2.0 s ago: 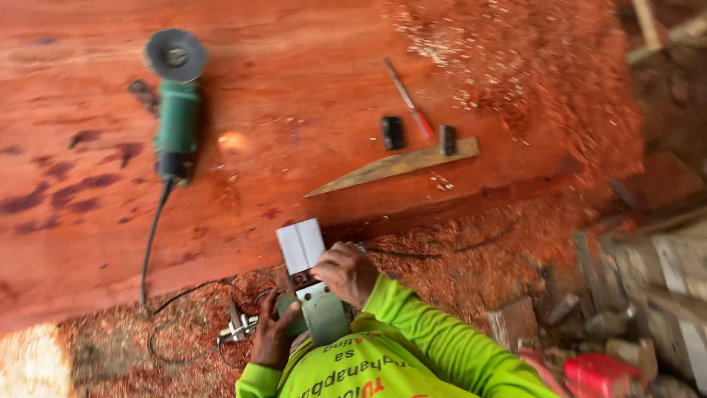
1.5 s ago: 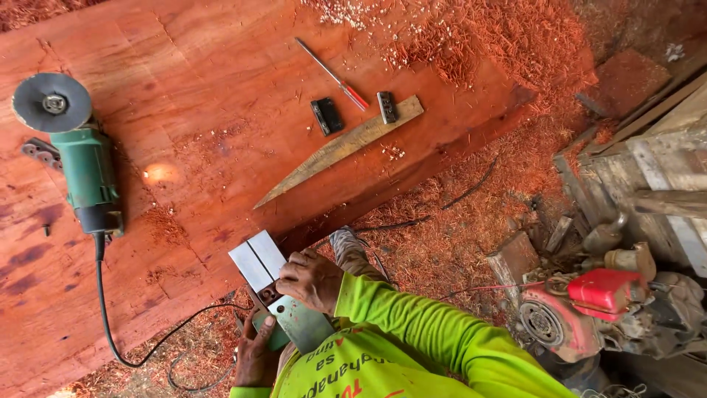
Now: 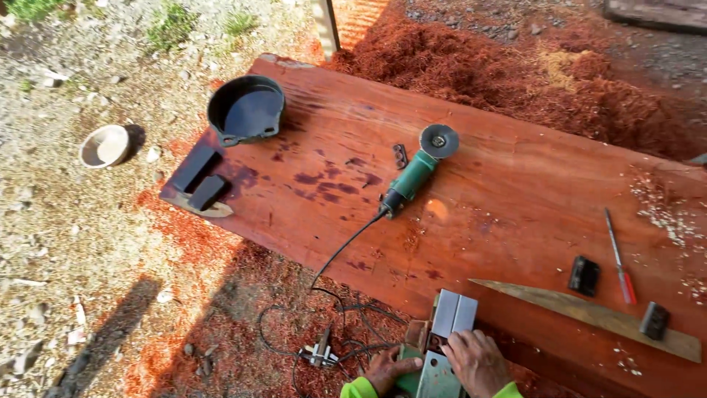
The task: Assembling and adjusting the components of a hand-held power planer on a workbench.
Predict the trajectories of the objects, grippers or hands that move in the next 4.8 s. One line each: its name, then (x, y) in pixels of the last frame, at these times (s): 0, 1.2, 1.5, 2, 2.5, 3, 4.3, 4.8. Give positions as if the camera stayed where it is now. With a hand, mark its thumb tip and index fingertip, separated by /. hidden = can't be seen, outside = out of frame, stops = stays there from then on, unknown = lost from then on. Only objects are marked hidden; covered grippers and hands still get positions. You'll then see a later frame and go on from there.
green electric hand planer: (440, 352) (453, 291) (462, 281) (464, 281) (461, 277) (457, 282) (458, 282) (461, 289)
left hand: (416, 364)/(416, 358) (440, 298)/(428, 294) (455, 291)/(434, 291) (467, 289)/(435, 296) (471, 281)/(424, 272) (464, 271)/(426, 243) (460, 264)/(443, 235) (459, 269)/(440, 238)
right hand: (447, 348)/(452, 343) (472, 275)/(474, 267) (481, 259)/(487, 263) (483, 255)/(485, 266) (479, 258)/(479, 258) (476, 259)/(478, 266) stops

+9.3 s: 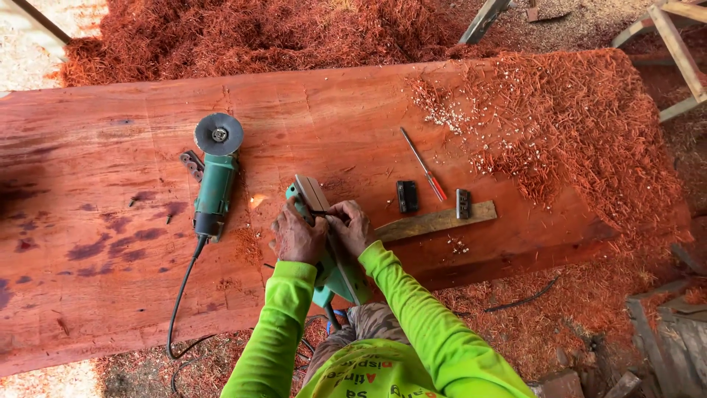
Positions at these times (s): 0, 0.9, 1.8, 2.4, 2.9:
green electric hand planer: (327, 245) (325, 241) (313, 240) (309, 237) (306, 236)
left hand: (319, 219)/(294, 199) (318, 217)/(294, 196) (310, 214)/(285, 197) (304, 213)/(282, 199) (303, 212)/(281, 201)
right hand: (327, 216)/(331, 214) (327, 213)/(330, 213) (318, 211)/(322, 209) (313, 214)/(315, 211) (313, 213)/(316, 211)

